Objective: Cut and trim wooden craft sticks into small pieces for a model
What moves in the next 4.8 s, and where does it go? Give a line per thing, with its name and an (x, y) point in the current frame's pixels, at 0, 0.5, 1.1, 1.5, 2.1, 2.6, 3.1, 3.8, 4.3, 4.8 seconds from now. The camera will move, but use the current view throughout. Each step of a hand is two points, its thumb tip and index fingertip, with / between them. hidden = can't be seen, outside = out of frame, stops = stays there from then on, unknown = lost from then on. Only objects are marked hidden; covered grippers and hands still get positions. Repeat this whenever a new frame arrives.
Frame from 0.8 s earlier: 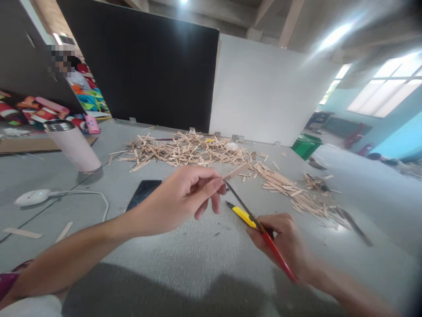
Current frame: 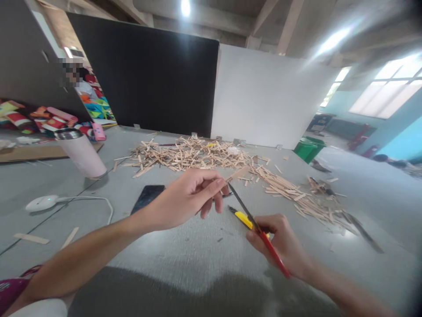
scissors with red and yellow handles: (258, 230) (251, 209) (250, 206) stops
wooden craft stick: (231, 178) (226, 172) (230, 176) (229, 177) (225, 170) (218, 161) (216, 161) (214, 164) stops
left hand: (227, 179)/(225, 200) (223, 175)/(223, 193) (228, 180)/(227, 192) (229, 180)/(228, 194) (224, 173)/(228, 185) (218, 168)/(221, 175) (218, 169)/(219, 168) (214, 171)/(216, 167) (217, 176)/(220, 168) (214, 173)/(220, 160)
right hand: (243, 231)/(268, 242) (244, 207)/(255, 217) (243, 205)/(254, 216) stops

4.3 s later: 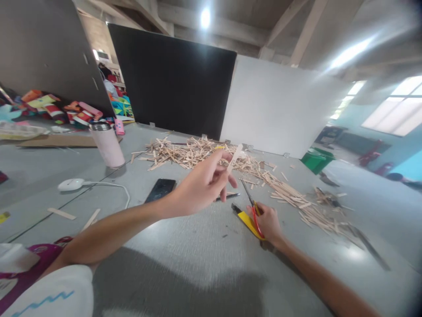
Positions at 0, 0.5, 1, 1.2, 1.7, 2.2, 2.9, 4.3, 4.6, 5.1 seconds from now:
scissors with red and yellow handles: (253, 206) (253, 207) (263, 208) (266, 220) (268, 225) (269, 230) (270, 233) (267, 226) (270, 228) (272, 234)
wooden craft stick: (231, 164) (230, 163) (234, 164) (239, 171) (239, 177) (239, 180) (246, 184) (240, 179) (241, 180) (245, 184)
left hand: (232, 173)/(234, 167) (229, 170)/(235, 160) (230, 172)/(237, 167) (231, 175)/(239, 173) (236, 183)/(241, 182) (237, 185)/(242, 186) (246, 184)/(255, 194) (240, 182)/(247, 185) (240, 181)/(247, 190) (243, 184)/(254, 194)
right hand: (247, 206)/(257, 218) (247, 206)/(257, 218) (253, 211)/(264, 227) (252, 220)/(267, 238) (255, 227)/(269, 245) (254, 228)/(271, 247) (254, 230)/(271, 254) (255, 226)/(270, 244) (257, 230)/(272, 246) (254, 235)/(275, 251)

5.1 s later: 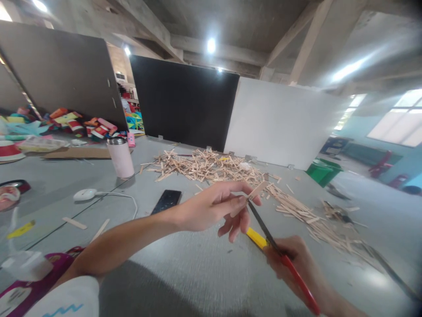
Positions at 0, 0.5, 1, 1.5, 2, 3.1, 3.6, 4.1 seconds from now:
scissors with red and yellow handles: (278, 251) (276, 245) (274, 242) (273, 242) (273, 242) (276, 251) stops
wooden craft stick: (249, 198) (242, 191) (242, 191) (241, 191) (243, 192) (246, 200) stops
left hand: (248, 198)/(258, 208) (242, 193)/(250, 199) (242, 196)/(249, 199) (241, 196)/(247, 200) (243, 197)/(248, 202) (246, 204)/(252, 209) (250, 204)/(256, 211) (250, 202)/(254, 208)
right hand: (260, 252)/(282, 270) (262, 244)/(280, 264) (260, 244)/(281, 261) (259, 245)/(280, 262) (260, 246)/(279, 262) (263, 250)/(285, 266) (265, 257)/(290, 269) (266, 256)/(290, 267)

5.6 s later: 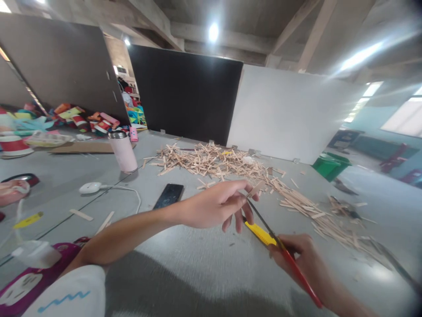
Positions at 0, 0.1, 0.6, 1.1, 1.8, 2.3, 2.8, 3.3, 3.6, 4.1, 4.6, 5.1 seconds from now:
scissors with red and yellow handles: (280, 245) (281, 247) (282, 247) (281, 246) (281, 245) (281, 246) (279, 245) (282, 246) (281, 247) (283, 254) (282, 253) (279, 240)
left hand: (250, 198)/(258, 205) (251, 198)/(258, 204) (250, 199)/(258, 205) (251, 202)/(256, 198) (250, 197)/(257, 203) (251, 198)/(256, 206) (249, 199)/(255, 207) (249, 200)/(255, 209) (250, 200)/(254, 208) (260, 201)/(263, 210) (256, 197)/(263, 203) (252, 196)/(261, 198)
right hand: (270, 246)/(289, 262) (270, 245)/(289, 262) (270, 244)/(290, 263) (270, 244)/(291, 263) (268, 246)/(291, 261) (269, 247)/(291, 261) (267, 247)/(290, 262) (270, 246)/(292, 261) (271, 246)/(292, 263) (268, 253)/(293, 276) (270, 258)/(287, 287) (271, 241)/(278, 256)

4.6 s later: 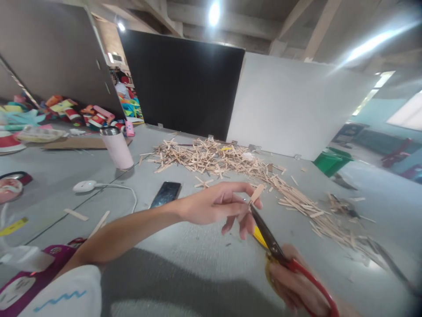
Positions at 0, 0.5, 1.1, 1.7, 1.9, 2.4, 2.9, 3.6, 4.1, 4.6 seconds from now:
scissors with red and yellow handles: (278, 255) (275, 241) (278, 252) (282, 262) (282, 262) (279, 251) (277, 251) (277, 252) (274, 244) (275, 249)
wooden craft stick: (251, 201) (247, 196) (247, 204) (254, 214) (256, 214) (250, 203) (247, 202) (249, 203) (245, 194) (247, 198)
left hand: (253, 204)/(260, 210) (249, 202)/(259, 202) (250, 210)/(263, 201) (255, 216)/(269, 218) (257, 214)/(270, 215) (253, 208)/(259, 204) (249, 208)/(260, 205) (252, 204)/(258, 205) (247, 198)/(255, 189) (244, 201)/(256, 197)
right hand: (266, 261)/(281, 289) (267, 244)/(273, 257) (264, 255)/(285, 275) (265, 256)/(293, 276) (263, 260)/(291, 285) (267, 257)/(288, 294) (262, 254)/(284, 274) (262, 256)/(285, 283) (271, 248)/(275, 266) (265, 255)/(272, 262)

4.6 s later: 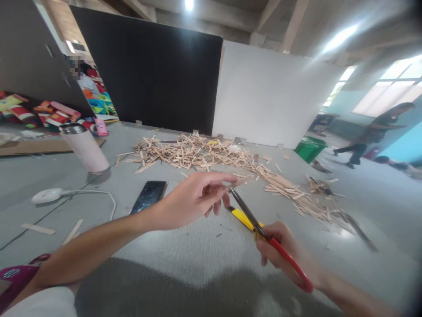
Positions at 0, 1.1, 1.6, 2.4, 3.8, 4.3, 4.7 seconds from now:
scissors with red and yellow handles: (261, 232) (264, 237) (265, 238) (262, 249) hidden (268, 260) (267, 259)
wooden craft stick: (231, 186) (226, 180) (235, 190) (249, 227) (260, 248) stops
left hand: (228, 189)/(240, 185) (233, 187)/(223, 189) (234, 201)/(223, 201) (263, 242)/(250, 203) (264, 250)/(265, 215) (263, 248)/(266, 216) (263, 245)/(267, 214)
right hand: (252, 239)/(260, 244) (256, 244)/(265, 256) (258, 246)/(266, 247) (253, 262)/(241, 262) unknown

